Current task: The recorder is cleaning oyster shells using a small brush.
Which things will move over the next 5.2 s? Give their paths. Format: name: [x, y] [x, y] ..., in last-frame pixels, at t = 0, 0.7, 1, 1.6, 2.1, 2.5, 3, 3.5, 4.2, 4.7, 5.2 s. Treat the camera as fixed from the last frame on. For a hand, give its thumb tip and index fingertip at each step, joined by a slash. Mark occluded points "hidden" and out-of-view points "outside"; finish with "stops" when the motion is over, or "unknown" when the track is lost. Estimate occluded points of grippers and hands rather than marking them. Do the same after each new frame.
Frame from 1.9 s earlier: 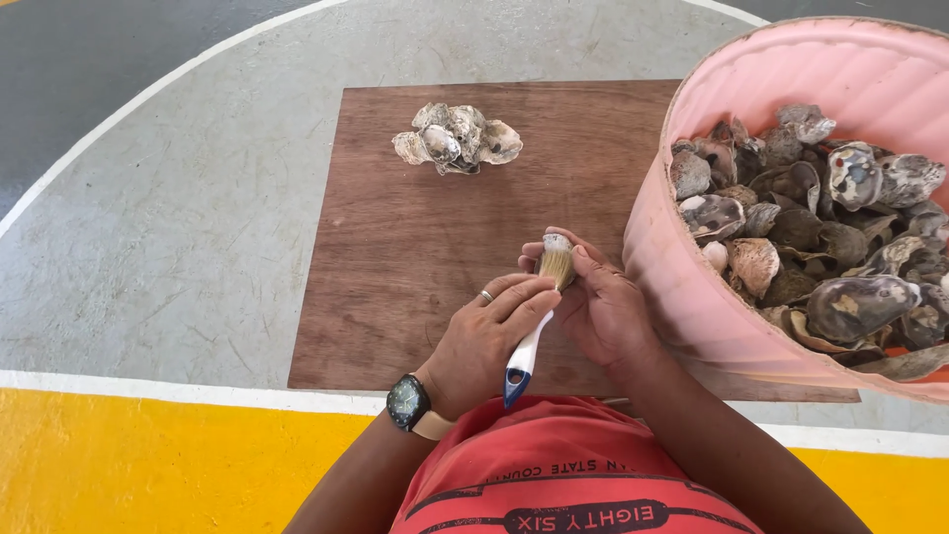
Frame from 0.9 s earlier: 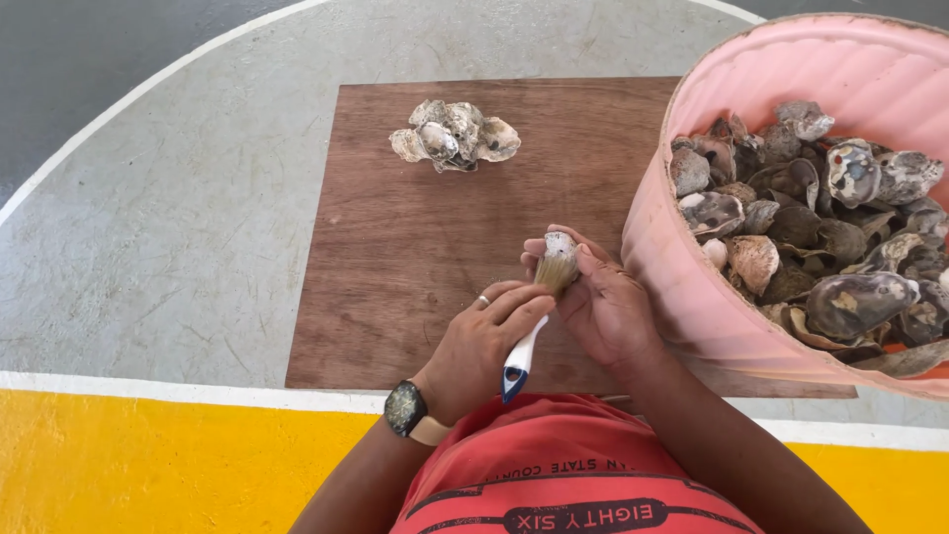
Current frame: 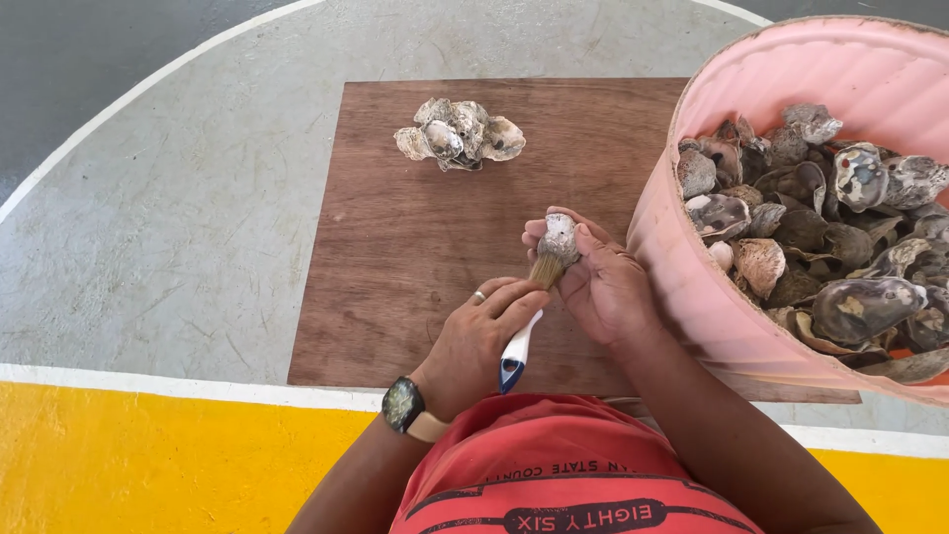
small paintbrush with white and blue handle: [526, 323] [530, 312] [532, 306] [533, 294] [527, 293] [535, 290] [517, 307] [523, 282] [521, 305] stops
left hand: [521, 340]/[545, 295] [529, 316]/[548, 273] [531, 307]/[547, 265] [526, 300]/[547, 260] [519, 301]/[543, 262] [528, 295]/[549, 261] [534, 299]/[543, 267] [532, 283]/[551, 236] [513, 316]/[536, 271] [513, 323]/[537, 276] [514, 320]/[539, 268]
right hand: [585, 225]/[551, 211] [573, 225]/[542, 213] [578, 220]/[547, 209] [575, 219]/[543, 208] [580, 217]/[546, 207] [582, 214]/[546, 205] [574, 216]/[543, 206] [572, 215]/[521, 206] [579, 217]/[533, 210] stops

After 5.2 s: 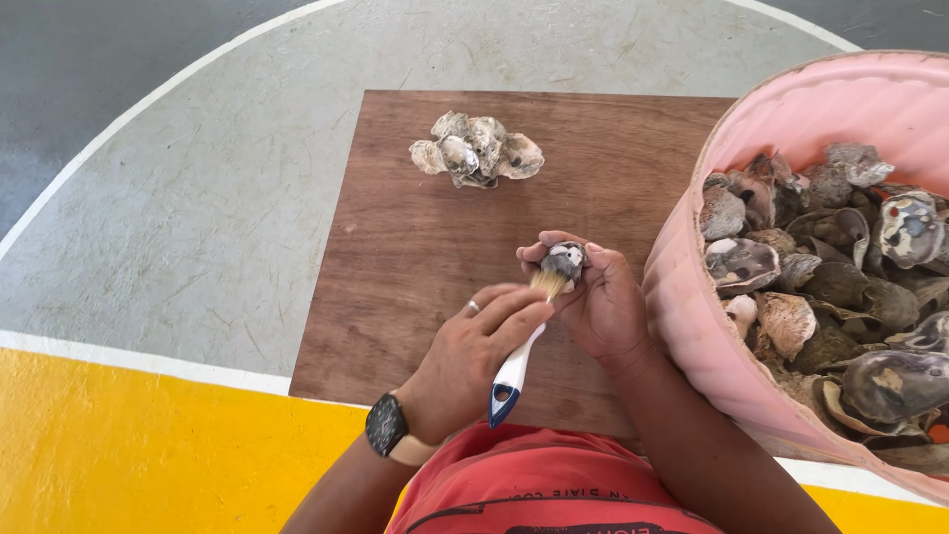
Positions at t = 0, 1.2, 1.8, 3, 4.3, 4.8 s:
small paintbrush with white and blue handle: [523, 346] [530, 348] [521, 352] [536, 334] [479, 299] [518, 293]
small white and dark grey oyster shell: [564, 264] [562, 265] [562, 267] [566, 261] [583, 259] [589, 260]
left hand: [520, 354]/[549, 304] [522, 362]/[549, 321] [513, 359]/[541, 317] [538, 340]/[562, 296] [484, 312]/[479, 305] [525, 303]/[508, 291]
right hand: [593, 246]/[545, 237] [591, 247]/[547, 239] [591, 244]/[546, 237] [594, 247]/[547, 238] [616, 235]/[572, 226] [624, 243]/[584, 222]

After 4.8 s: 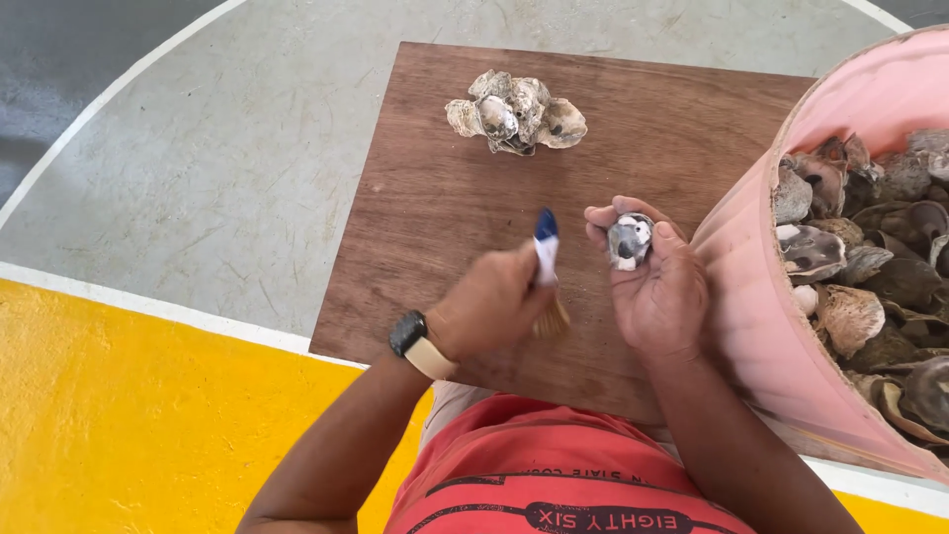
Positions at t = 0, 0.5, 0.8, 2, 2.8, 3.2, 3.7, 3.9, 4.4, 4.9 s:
small paintbrush with white and blue handle: [547, 271] [555, 241] [602, 315] [516, 242] [448, 270] [466, 275] [476, 275] stops
small white and dark grey oyster shell: [629, 240] [665, 263] [673, 261] [629, 217] [566, 148] [572, 128] stops
rough grey oyster shell with purplish interior: [792, 194] [792, 194] [792, 194] [792, 194] [792, 194] [792, 194] [792, 194] [792, 194] [827, 191] [722, 218]
left hand: [555, 282]/[537, 269] [566, 260]/[546, 246] [605, 334]/[595, 312] [517, 250]/[518, 243] [470, 265]/[465, 247] [479, 273]/[478, 253] [496, 268]/[493, 251] stops
right hand: [666, 226]/[624, 201] [713, 269]/[662, 228] [722, 266]/[666, 225] [656, 194]/[627, 179] [558, 148]/[567, 137] [564, 176]/[591, 140] outside [911, 216]/[916, 168] [770, 224]/[760, 174] unknown

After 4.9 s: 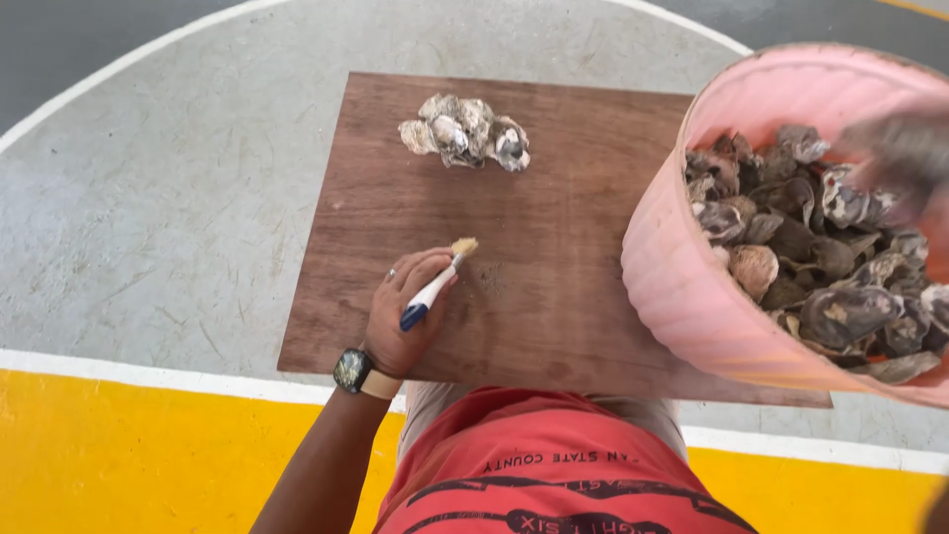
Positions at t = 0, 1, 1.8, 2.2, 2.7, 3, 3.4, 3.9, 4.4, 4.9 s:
small paintbrush with white and blue handle: [437, 283] [510, 315] [519, 322] [521, 320] [513, 333] [523, 323] [528, 318] [530, 325] [520, 332] [512, 328]
rough grey oyster shell with purplish interior: [630, 218] [532, 255] stops
left hand: [450, 275]/[447, 260] [509, 313]/[524, 286] [514, 322]/[532, 296] [514, 321]/[530, 298] [512, 328]/[526, 302] [518, 323]/[532, 298] [525, 316]/[538, 293] [526, 324]/[539, 299] [517, 333]/[534, 300] [511, 332]/[529, 296]

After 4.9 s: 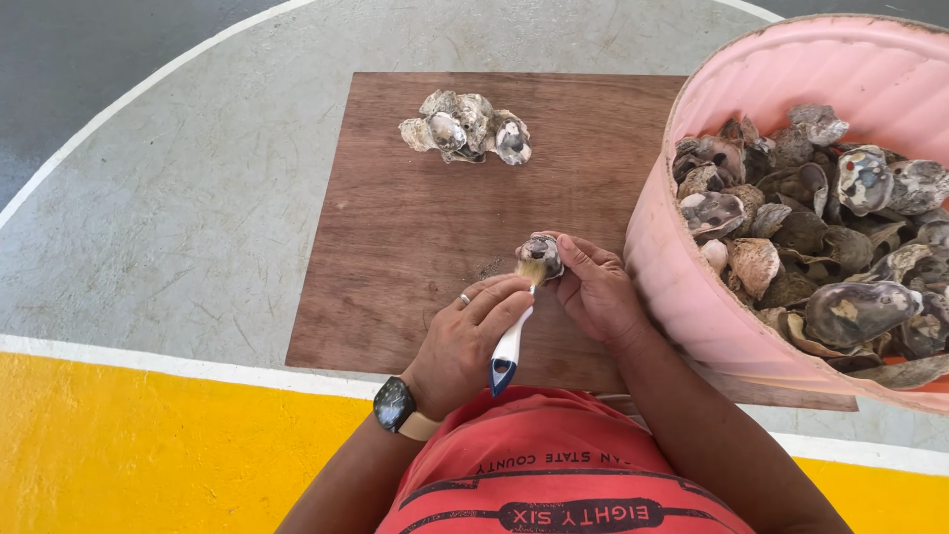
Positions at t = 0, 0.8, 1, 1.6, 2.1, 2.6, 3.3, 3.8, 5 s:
small paintbrush with white and blue handle: [515, 328] [511, 331] [516, 318] [523, 314] [516, 316] [521, 311] [478, 291] [497, 302] [534, 327]
left hand: [516, 332]/[531, 294] [511, 328]/[522, 298] [515, 314]/[526, 282] [519, 316]/[533, 288] [516, 320]/[534, 284] [519, 316]/[537, 278] [509, 280]/[507, 262] [522, 288]/[525, 267] [534, 324]/[547, 298]
right hand: [567, 241]/[542, 239] [568, 240]/[546, 237] [566, 240]/[544, 237] [568, 238]/[544, 236] [569, 237]/[544, 236] [566, 236]/[540, 235] [568, 239]/[545, 234] [576, 234]/[537, 231] [583, 230]/[546, 228]

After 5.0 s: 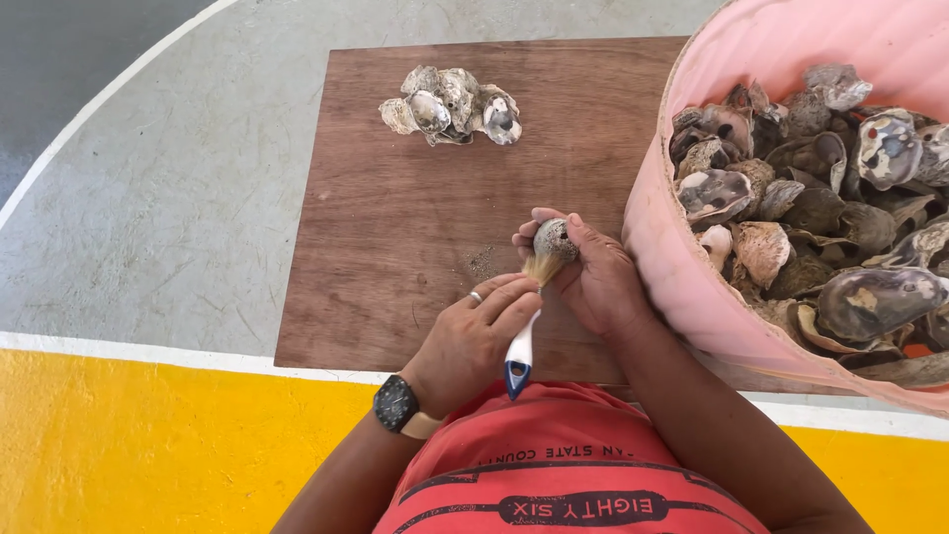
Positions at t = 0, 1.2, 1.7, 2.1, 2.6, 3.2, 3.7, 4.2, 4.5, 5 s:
small paintbrush with white and blue handle: [526, 326] [510, 305] [514, 307] [526, 318] [530, 326] [510, 331] [507, 333] [497, 329] [513, 324] [514, 340]
left hand: [527, 323]/[538, 296] [510, 306]/[528, 270] [510, 320]/[527, 282] [531, 316]/[542, 280] [531, 320]/[542, 292] [511, 326]/[524, 298] [510, 326]/[524, 294] [509, 324]/[521, 290] [515, 327]/[528, 295] [518, 329]/[531, 302]

